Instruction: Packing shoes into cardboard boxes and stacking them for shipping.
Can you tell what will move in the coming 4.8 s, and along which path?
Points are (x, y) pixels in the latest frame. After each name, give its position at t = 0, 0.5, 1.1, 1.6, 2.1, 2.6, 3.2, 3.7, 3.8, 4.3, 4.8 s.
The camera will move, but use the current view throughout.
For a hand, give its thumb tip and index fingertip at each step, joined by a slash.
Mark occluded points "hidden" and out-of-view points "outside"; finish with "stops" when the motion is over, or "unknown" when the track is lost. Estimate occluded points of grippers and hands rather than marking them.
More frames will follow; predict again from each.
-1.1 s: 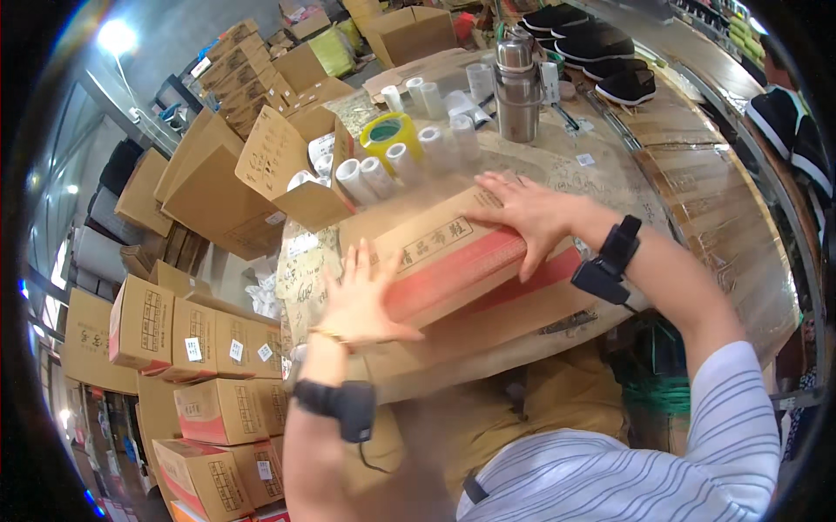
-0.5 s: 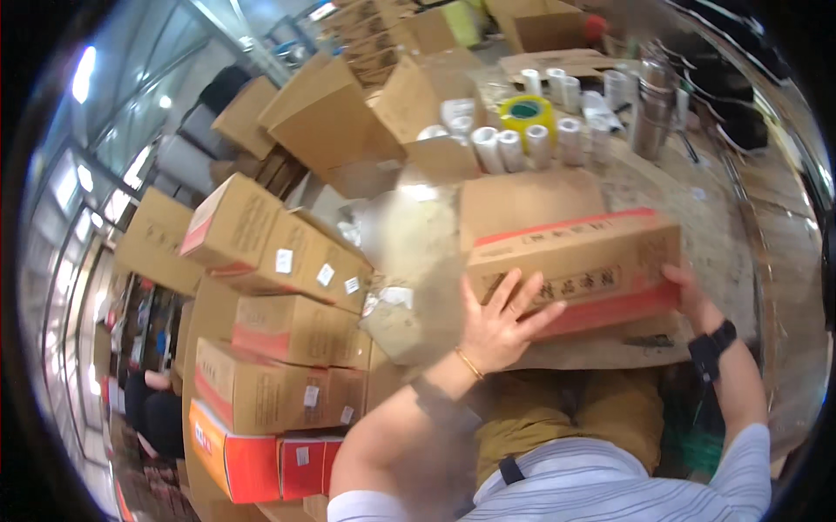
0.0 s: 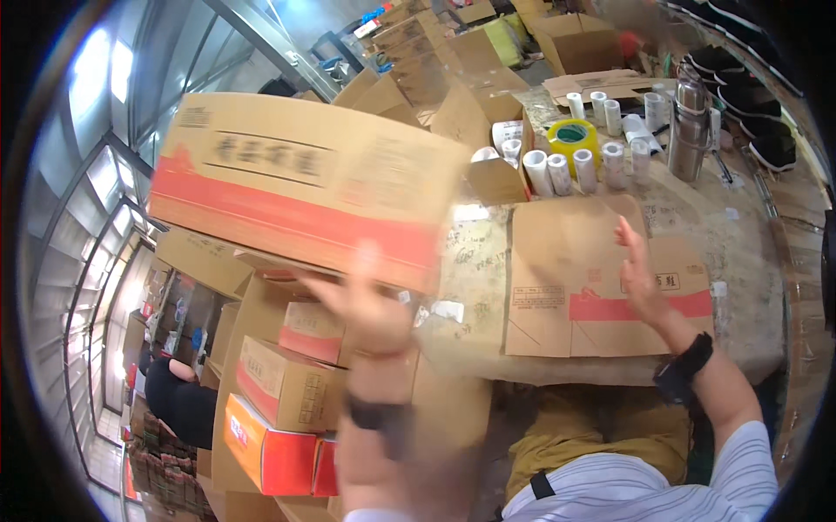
assembled brown shoebox with red stripe: (303, 185) (252, 195) (320, 154) hidden hidden hidden hidden hidden hidden hidden hidden
left hand: (367, 244)/(292, 220) (206, 199)/(221, 195) outside/(489, 510) outside outside unknown
right hand: (617, 268)/(622, 220) (645, 284)/(654, 253) (639, 283)/(649, 256) (680, 345)/(682, 324) (686, 474)/(684, 464) outside outside outside outside outside outside

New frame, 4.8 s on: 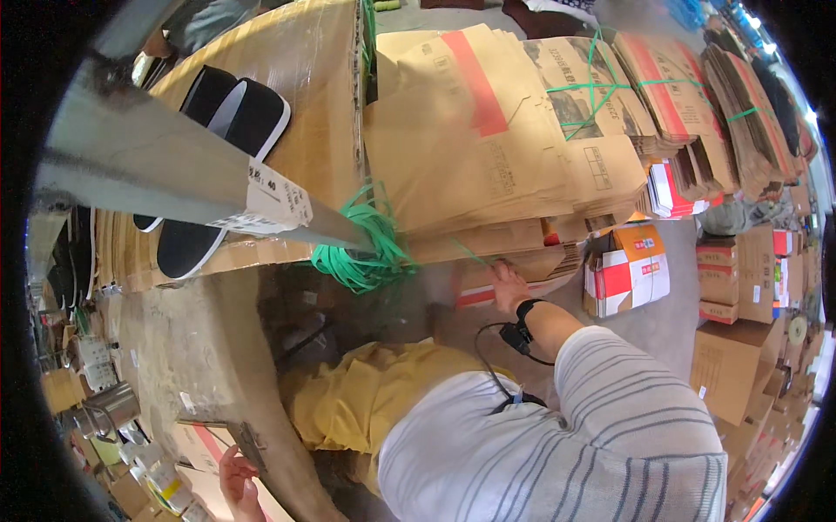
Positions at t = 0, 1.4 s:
flattened shoebox with red and white stripe: (504, 278) (446, 356)
left hand: (251, 470)/(235, 444) (317, 472)/(288, 439)

